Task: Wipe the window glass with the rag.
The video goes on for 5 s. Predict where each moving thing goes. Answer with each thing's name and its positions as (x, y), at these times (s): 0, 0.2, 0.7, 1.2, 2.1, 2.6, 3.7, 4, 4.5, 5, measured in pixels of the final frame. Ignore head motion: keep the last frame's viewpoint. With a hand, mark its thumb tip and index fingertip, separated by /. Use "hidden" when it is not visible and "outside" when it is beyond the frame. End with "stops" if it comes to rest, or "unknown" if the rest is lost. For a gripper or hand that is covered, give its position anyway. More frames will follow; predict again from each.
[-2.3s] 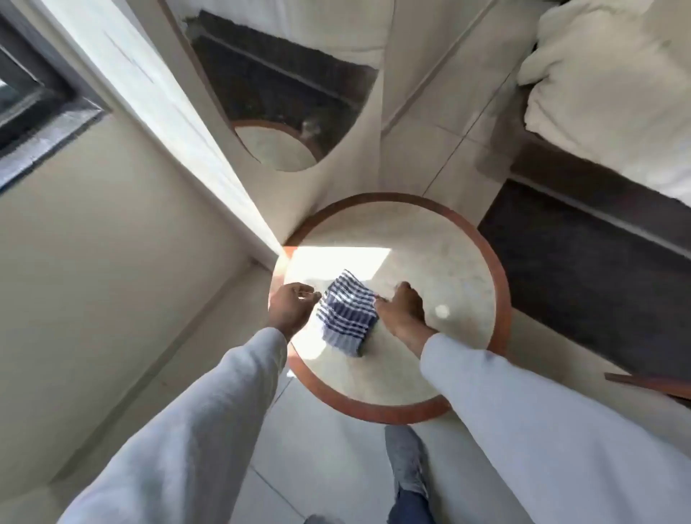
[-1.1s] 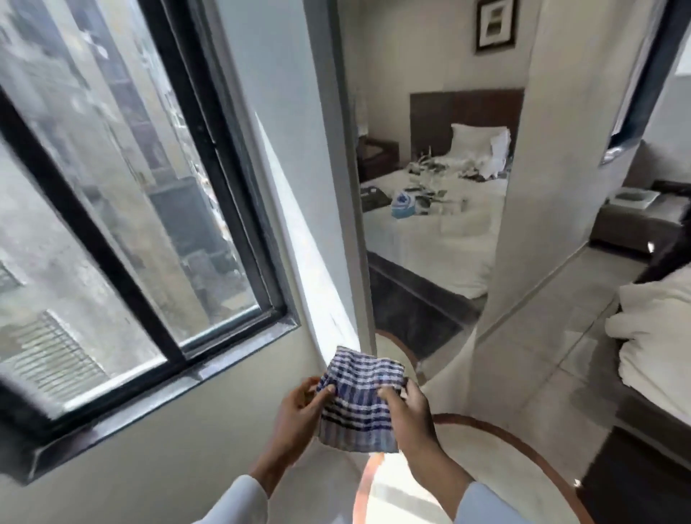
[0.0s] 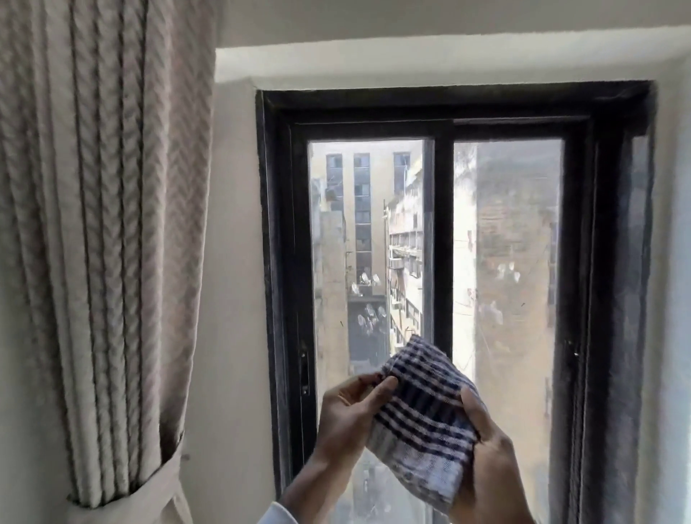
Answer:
blue and white checkered rag: (423, 419) (397, 354) (411, 258) (358, 310) (386, 409) (370, 268) (392, 369) (446, 280) (492, 289) (488, 298)
left hand: (393, 385)/(396, 381) (357, 306)/(352, 297) (325, 237)/(314, 211) (324, 236)/(309, 210) (319, 236)/(300, 213) (321, 237)/(301, 213) (321, 240)/(301, 213) (379, 236)/(360, 204) (460, 245)/(451, 213) (462, 245)/(451, 213)
right hand: (462, 393)/(422, 386) (428, 333)/(404, 329) (380, 273)/(398, 246) (337, 336)/(332, 305) (377, 422)/(359, 398) (347, 288)/(347, 259) (393, 381)/(378, 358) (428, 295)/(442, 269) (471, 305)/(479, 280) (463, 315)/(458, 291)

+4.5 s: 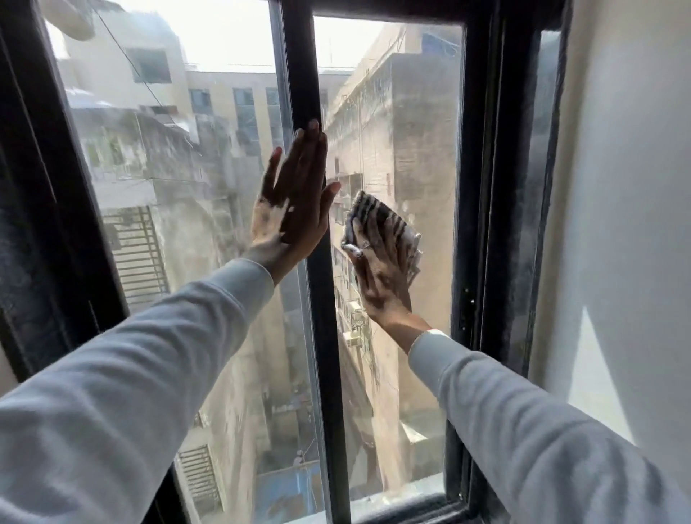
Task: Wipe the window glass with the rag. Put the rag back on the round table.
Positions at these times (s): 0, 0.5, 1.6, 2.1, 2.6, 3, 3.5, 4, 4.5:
blue and white checkered rag: (382, 238) (377, 249) (410, 144) (368, 286) (393, 196) (371, 279) (393, 150) (412, 211) (603, 357)
left hand: (330, 178)/(316, 129) (336, 179)/(317, 129) (335, 182)/(315, 132) (333, 181)/(316, 132) (334, 182)/(315, 133) (333, 182)/(314, 131) (338, 152)/(317, 113) (379, 186)/(393, 207) (528, 323)/(549, 340)
right hand: (358, 259)/(368, 226) (350, 273)/(344, 243) (376, 160)/(390, 127) (351, 312)/(334, 284) (360, 216)/(370, 181) (349, 304)/(337, 274) (387, 134)/(371, 123) (448, 160)/(382, 180) (634, 330)/(588, 316)

